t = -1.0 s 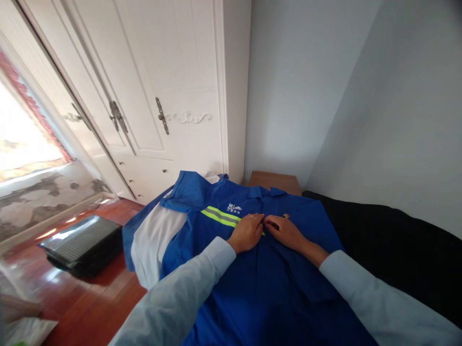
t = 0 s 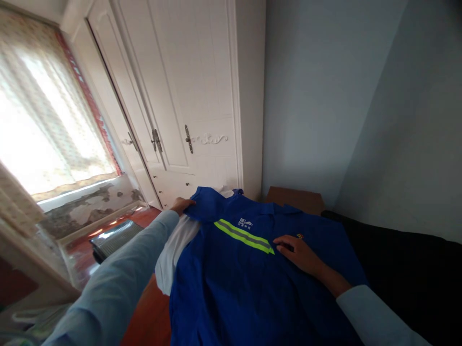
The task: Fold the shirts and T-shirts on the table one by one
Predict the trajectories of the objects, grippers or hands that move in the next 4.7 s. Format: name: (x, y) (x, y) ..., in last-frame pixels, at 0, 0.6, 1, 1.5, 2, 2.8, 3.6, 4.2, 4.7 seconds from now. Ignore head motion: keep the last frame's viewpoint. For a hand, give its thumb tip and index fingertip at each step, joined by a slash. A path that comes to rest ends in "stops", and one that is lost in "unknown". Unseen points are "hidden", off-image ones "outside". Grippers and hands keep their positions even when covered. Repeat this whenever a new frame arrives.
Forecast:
blue work shirt with reflective stripe: (266, 293) (263, 293) (258, 292) (256, 277) (250, 276) (249, 281) (249, 292) (271, 304) (267, 310)
right hand: (277, 246)/(272, 244) (277, 246)/(273, 244) (276, 245)/(274, 243) (246, 202)/(249, 199) (235, 195)/(238, 196) (228, 217)/(229, 208) (230, 217)/(229, 210) (268, 257)/(266, 238) (280, 257)/(280, 239)

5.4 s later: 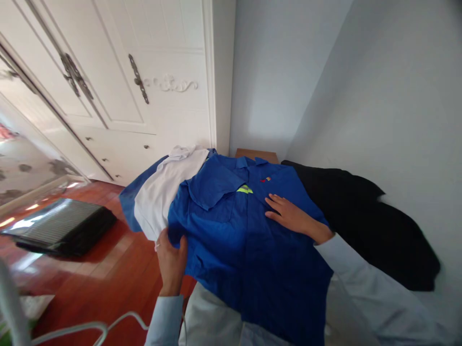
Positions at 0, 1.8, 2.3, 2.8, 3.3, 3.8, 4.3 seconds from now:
right hand: (265, 214)/(264, 200) (313, 321)/(306, 311) (302, 315)/(305, 305) (300, 307)/(301, 297) (247, 305)/(241, 301) (258, 288)/(258, 286) (253, 296)/(250, 290)

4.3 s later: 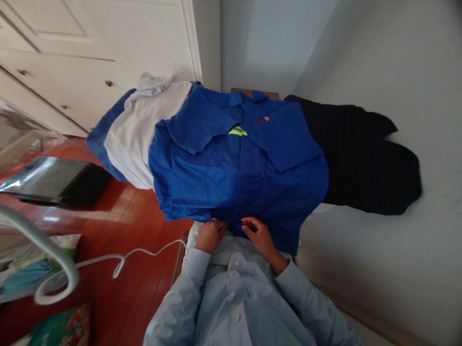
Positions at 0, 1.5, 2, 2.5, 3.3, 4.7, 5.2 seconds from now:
right hand: (243, 226)/(240, 222) (238, 223)/(236, 219) (239, 221)/(236, 219) (238, 222)/(234, 221) (236, 227)/(231, 221) (242, 224)/(238, 224) (235, 231)/(231, 227)

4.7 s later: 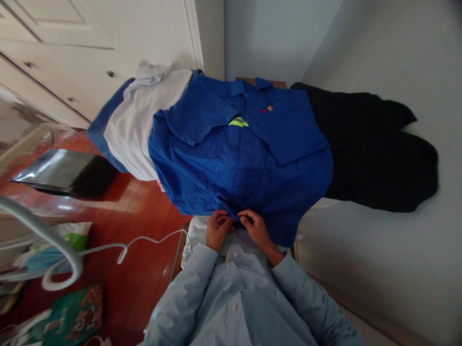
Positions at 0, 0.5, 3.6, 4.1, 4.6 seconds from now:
blue work shirt with reflective stripe: (240, 161) (240, 160) (231, 187) (235, 190) (240, 195)
left hand: (235, 218)/(227, 215) (232, 215)/(224, 211) (130, 201)/(120, 191) unknown
right hand: (241, 217)/(237, 217) (234, 223)/(230, 219) unknown

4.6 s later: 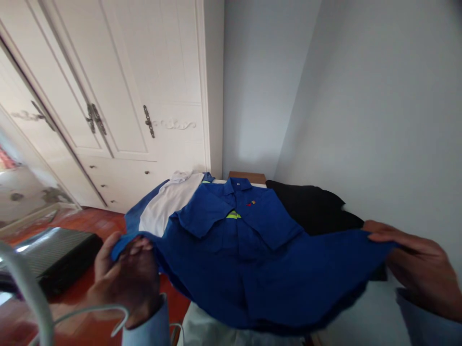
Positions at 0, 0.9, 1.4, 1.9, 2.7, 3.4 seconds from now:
blue work shirt with reflective stripe: (242, 259) (242, 197) (243, 215) (244, 218) (237, 204) (238, 202)
right hand: (378, 244)/(373, 241) (291, 150)/(295, 156) (277, 179)/(280, 182) (276, 179)/(278, 179) (292, 225)/(295, 219) (305, 223)/(307, 227)

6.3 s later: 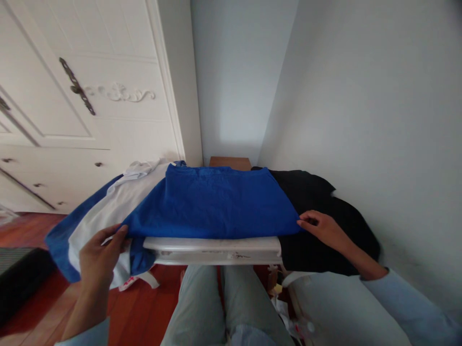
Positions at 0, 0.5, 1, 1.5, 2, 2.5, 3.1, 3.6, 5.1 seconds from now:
blue work shirt with reflective stripe: (215, 204) (216, 206) (216, 206) (216, 206) (207, 213) (198, 219) (200, 218) (212, 208) (219, 213)
left hand: (127, 228)/(122, 226) (120, 223)/(110, 220) (209, 201)/(202, 190) (203, 201)/(194, 192) (161, 187)/(159, 187) (157, 186)/(160, 193) (156, 189)/(158, 191) (163, 185)/(159, 184) (217, 187)/(211, 180)
right hand: (297, 220)/(299, 221) (307, 210)/(306, 209) (225, 187)/(224, 176) (231, 185)/(236, 180) (180, 172)/(181, 170) (171, 171)/(174, 170) (170, 174)/(169, 170) (221, 175)/(220, 171) (224, 175)/(222, 172)

